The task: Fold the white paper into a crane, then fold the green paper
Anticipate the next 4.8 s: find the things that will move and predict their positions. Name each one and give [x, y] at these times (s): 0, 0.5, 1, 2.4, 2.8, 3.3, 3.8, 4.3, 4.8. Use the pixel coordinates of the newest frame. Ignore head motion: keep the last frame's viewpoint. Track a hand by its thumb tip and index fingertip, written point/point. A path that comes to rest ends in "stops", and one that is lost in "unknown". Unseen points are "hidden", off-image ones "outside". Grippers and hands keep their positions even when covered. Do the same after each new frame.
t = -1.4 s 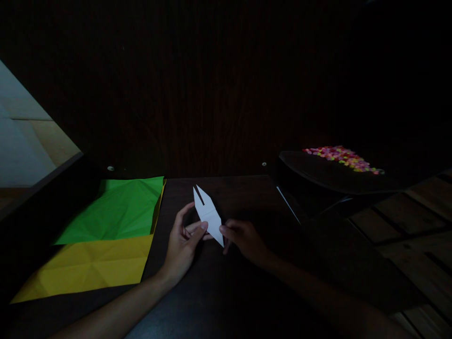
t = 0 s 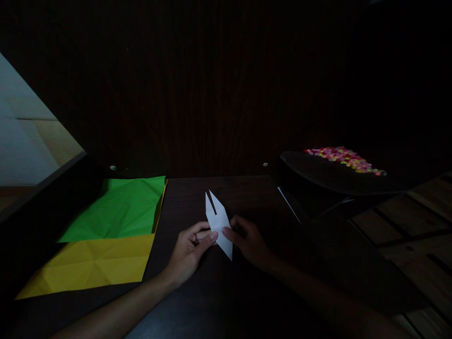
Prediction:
white origami paper: [219, 226] [222, 228] [223, 233] [221, 239] [220, 239] [224, 229] [221, 234] [220, 234] [217, 232]
left hand: [220, 235]/[223, 228] [222, 236]/[222, 238] [224, 241]/[225, 240] [218, 238]/[210, 257] [214, 233]/[208, 254] [206, 228]/[213, 230] [214, 236]/[211, 223] [214, 238]/[211, 222] [215, 235]/[216, 231]
right hand: [223, 229]/[232, 235] [225, 229]/[234, 239] [223, 232]/[222, 239] [223, 236]/[229, 250] [225, 235]/[228, 249] [229, 226]/[232, 243] [228, 230]/[222, 238] [225, 234]/[218, 221] [225, 231]/[222, 231]

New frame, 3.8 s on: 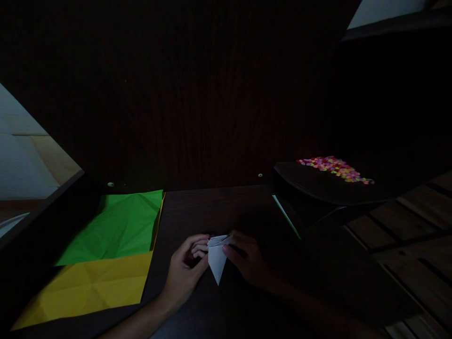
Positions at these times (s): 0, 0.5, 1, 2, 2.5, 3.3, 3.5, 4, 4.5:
white origami paper: [218, 251] [216, 251] [214, 250] [212, 243] [213, 250] [214, 249] [213, 255] [213, 254] [215, 250]
left hand: [212, 254]/[208, 239] [211, 255]/[207, 239] [212, 253]/[213, 248] [214, 254]/[212, 251] [209, 255]/[213, 244] [212, 259]/[217, 247] [214, 255]/[215, 252] [210, 251]/[212, 256] [211, 251]/[216, 244]
right hand: [224, 247]/[219, 255] [221, 252]/[214, 238] [222, 249]/[219, 248] [219, 252]/[219, 248] [223, 253]/[217, 243] [221, 253]/[216, 247] [220, 253]/[217, 247] [223, 244]/[221, 251] [221, 247]/[221, 240]

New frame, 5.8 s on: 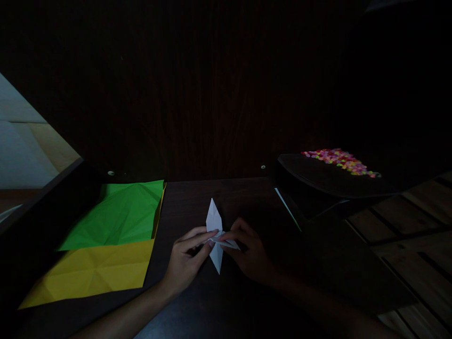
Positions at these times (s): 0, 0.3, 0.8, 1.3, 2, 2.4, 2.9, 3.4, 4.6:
white origami paper: [216, 238] [219, 239] [218, 235] [215, 235] [216, 239] [217, 243] [219, 250] [213, 243] [212, 239]
left hand: [213, 242]/[219, 232] [215, 245]/[222, 238] [211, 245]/[208, 222] [207, 242]/[206, 235] [208, 243]/[211, 235] [210, 243]/[216, 241] [211, 247]/[218, 252] [206, 239]/[210, 244] [203, 239]/[207, 241]
right hand: [222, 246]/[218, 242] [226, 241]/[222, 243] [231, 233]/[229, 233] [231, 241]/[229, 228] [225, 241]/[218, 241] [229, 242]/[219, 244] [230, 242]/[221, 248] [227, 244]/[226, 249] [228, 235]/[225, 226]

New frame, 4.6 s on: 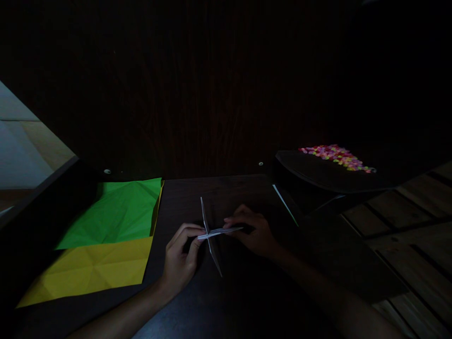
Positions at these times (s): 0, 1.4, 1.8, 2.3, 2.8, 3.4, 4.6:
white origami paper: [210, 234] [211, 240] [213, 244] [212, 241] [210, 237] [212, 242] [210, 234]
right hand: [226, 231]/[223, 222] [228, 245]/[221, 240] [229, 247]/[224, 246] [235, 241]/[225, 243] [244, 233]/[223, 227] [225, 248]/[218, 237] [229, 240]/[226, 210]

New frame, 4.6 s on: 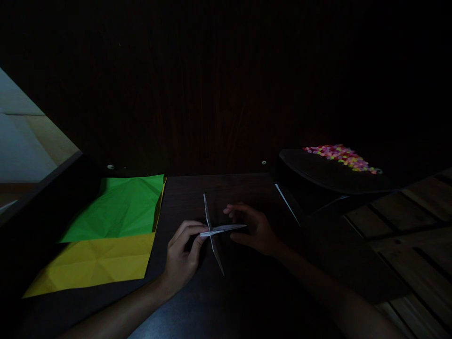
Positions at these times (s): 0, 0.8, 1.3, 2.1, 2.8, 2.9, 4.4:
white origami paper: [212, 232] [220, 241] [216, 234] [212, 229] [218, 235] [219, 236] [218, 232]
left hand: [203, 233]/[208, 233] [215, 247]/[220, 244] [212, 243]/[214, 244] [208, 239]/[207, 244] [214, 241]/[214, 246] [214, 242]/[214, 247] [210, 245]/[215, 246]
right hand: [231, 238]/[229, 208] [219, 249]/[220, 238] [224, 229]/[218, 226] [219, 240]/[220, 237] [219, 241]/[225, 228] [219, 243]/[225, 230] [233, 220]/[235, 219]

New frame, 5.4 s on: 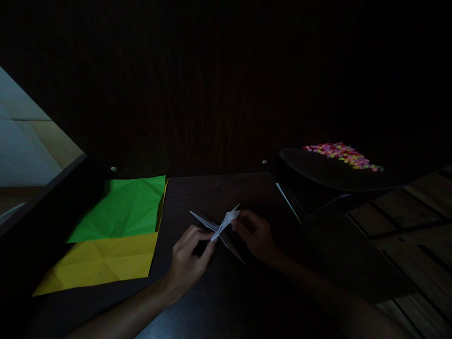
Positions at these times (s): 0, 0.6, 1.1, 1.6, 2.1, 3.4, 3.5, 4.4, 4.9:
right hand: [232, 221]/[232, 223] [233, 228]/[230, 223] [237, 222]/[236, 215] [231, 227]/[229, 223] [232, 229]/[229, 229] [227, 237]/[225, 237] [227, 236]/[224, 239] [224, 239]/[218, 238] [229, 237]/[228, 231]

